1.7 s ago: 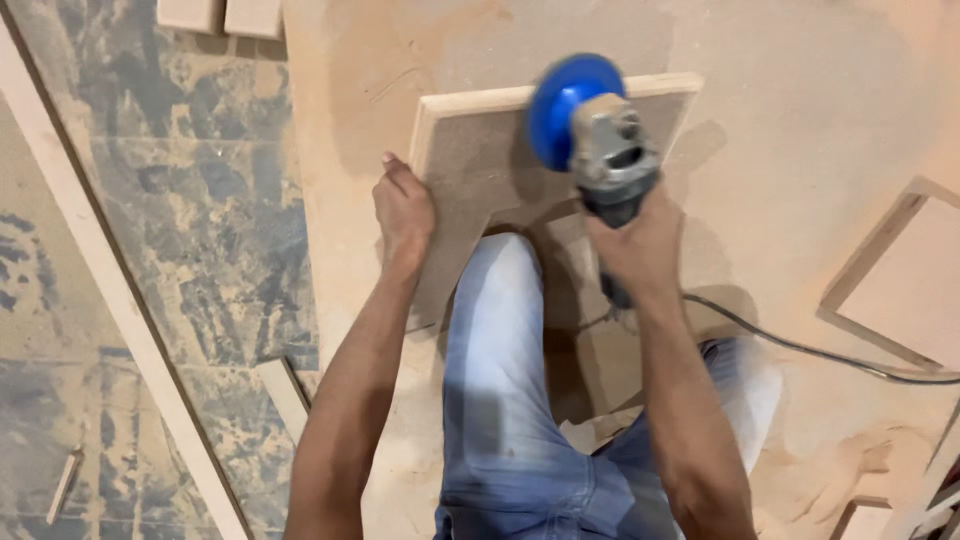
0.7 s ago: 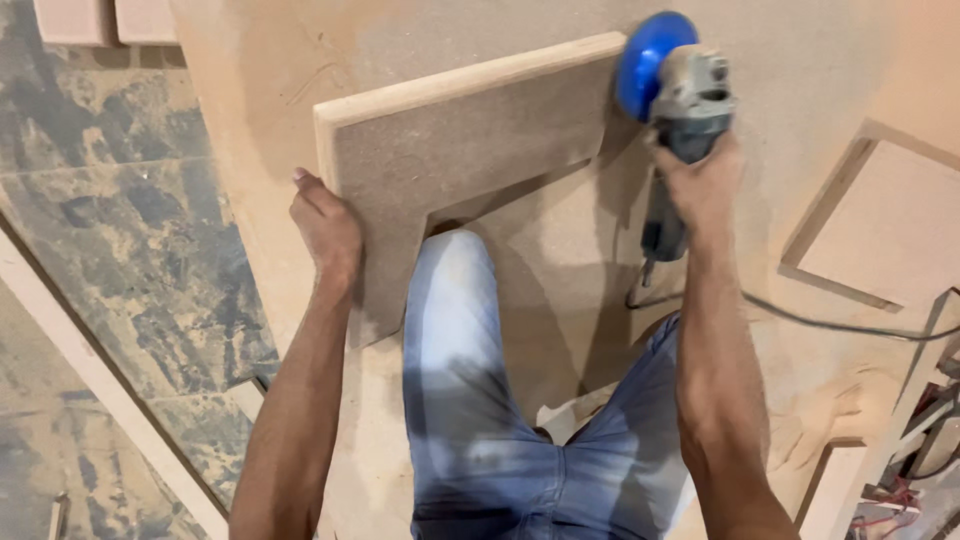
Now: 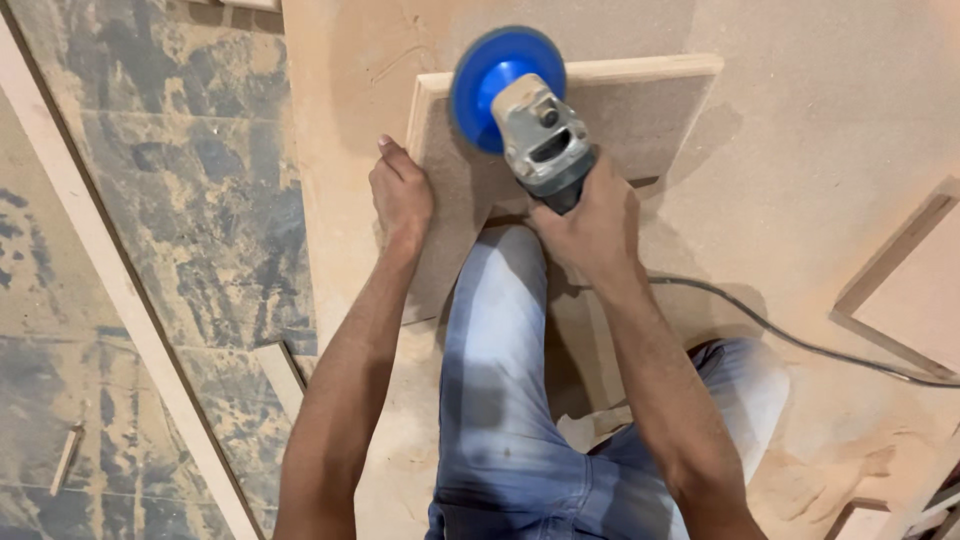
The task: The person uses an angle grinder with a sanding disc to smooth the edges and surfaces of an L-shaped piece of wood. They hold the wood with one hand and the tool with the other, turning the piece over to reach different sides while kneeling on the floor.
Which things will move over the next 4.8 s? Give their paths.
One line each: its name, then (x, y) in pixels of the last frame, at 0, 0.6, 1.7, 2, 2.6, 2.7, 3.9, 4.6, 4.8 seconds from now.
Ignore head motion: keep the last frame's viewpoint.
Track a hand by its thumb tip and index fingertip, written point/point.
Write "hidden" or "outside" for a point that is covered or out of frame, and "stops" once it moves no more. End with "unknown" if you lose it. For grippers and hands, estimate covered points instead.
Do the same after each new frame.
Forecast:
angle grinder with blue sanding disc: (547, 154) (628, 150) (544, 174) (609, 155) (767, 142) (694, 136) (808, 140) (553, 170) (708, 155)
L-shaped wooden panel: (518, 150) (508, 151) (525, 150) (511, 150) (508, 148) (522, 135) (534, 134) (529, 134) (514, 143)
left hand: (386, 137)/(416, 177) (372, 140)/(401, 179) (391, 147)/(421, 179) (381, 147)/(407, 180) (377, 144)/(404, 182) (388, 138)/(415, 168) (392, 137)/(414, 156) (391, 132)/(418, 158) (379, 137)/(406, 168)
right hand: (535, 198)/(579, 153) (602, 192)/(646, 147) (529, 226)/(567, 165) (585, 209)/(622, 158) (720, 176)/(755, 149) (657, 184)/(702, 130) (755, 176)/(785, 158) (532, 214)/(584, 155) (664, 190)/(705, 156)

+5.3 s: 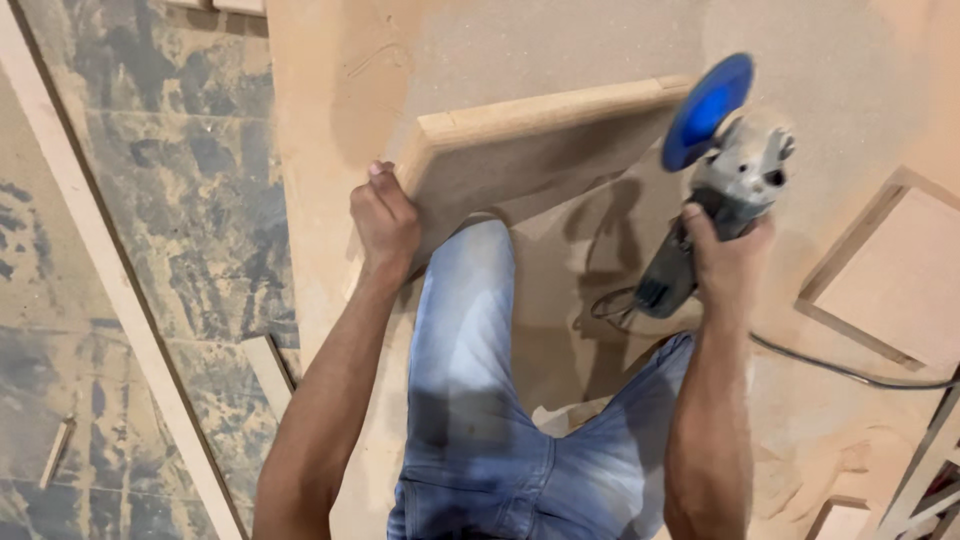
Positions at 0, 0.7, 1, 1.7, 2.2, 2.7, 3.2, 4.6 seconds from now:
angle grinder with blue sanding disc: (732, 186) (571, 151) (636, 151) (610, 174) (651, 176) (746, 194) (521, 198) (567, 191)
L-shaped wooden panel: (507, 165) (508, 165) (504, 162) (499, 156) (494, 161) stops
left hand: (380, 166)/(402, 180) (401, 162)/(422, 172) (392, 164)/(414, 176) (372, 158)/(397, 166) (365, 155)/(393, 168) (358, 152)/(389, 179) (358, 147)/(390, 174) (360, 156)/(391, 185)
right hand: (690, 207)/(723, 190) (571, 221)/(591, 143) (630, 210)/(652, 141) (581, 223)/(618, 174) (619, 214)/(658, 173) (729, 198)/(722, 191) (494, 234)/(539, 189) (542, 230)/(574, 185)

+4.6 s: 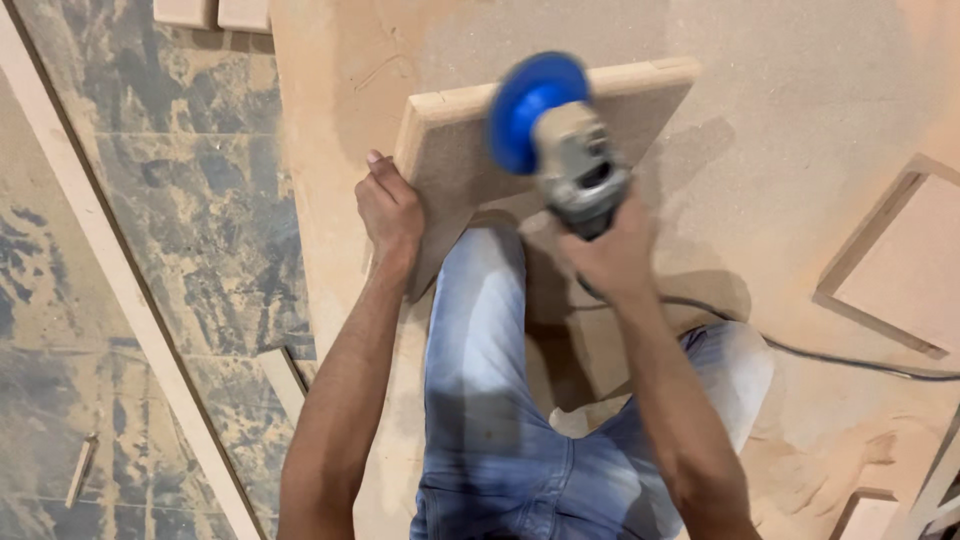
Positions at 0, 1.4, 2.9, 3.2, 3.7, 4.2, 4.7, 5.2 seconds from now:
angle grinder with blue sanding disc: (582, 180) (585, 176) (552, 156) (541, 154) (785, 123) (520, 161) (732, 145) (721, 186)
left hand: (375, 152)/(405, 181) (392, 168)/(417, 186) (379, 142)/(411, 178) (379, 141)/(410, 183) (359, 136)/(388, 178) (377, 130)/(404, 172) (357, 136)/(381, 181) (381, 161)/(402, 166)
right hand: (557, 219)/(588, 174) (571, 235)/(598, 155) (537, 211)/(575, 148) (532, 202)/(576, 156) (739, 146)/(775, 134) (509, 209)/(550, 163) (688, 177)/(733, 154) (675, 219)/(708, 181)

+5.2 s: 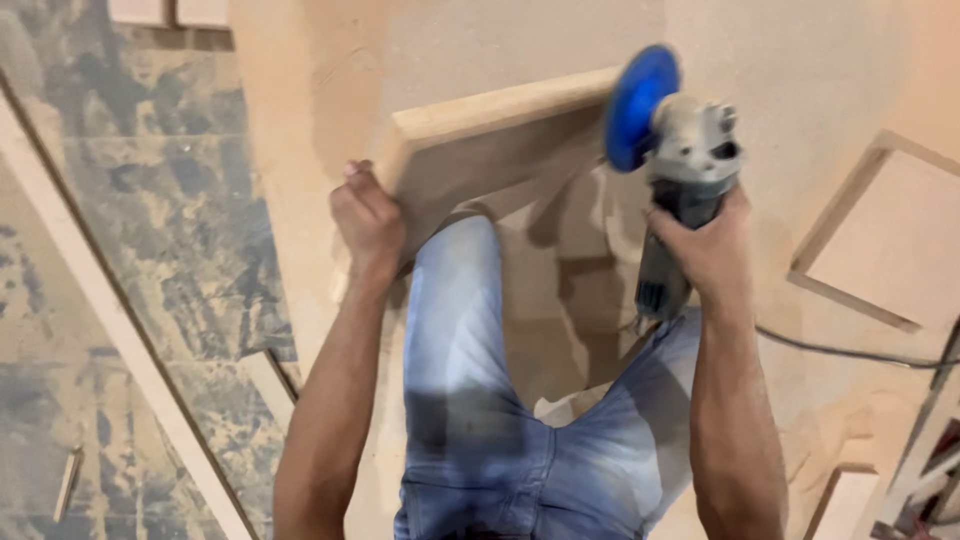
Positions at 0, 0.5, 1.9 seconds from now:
angle grinder with blue sanding disc: (690, 175) (521, 184) (556, 177)
right hand: (648, 210)/(678, 171) (511, 235)/(543, 171) (563, 238)/(578, 158)

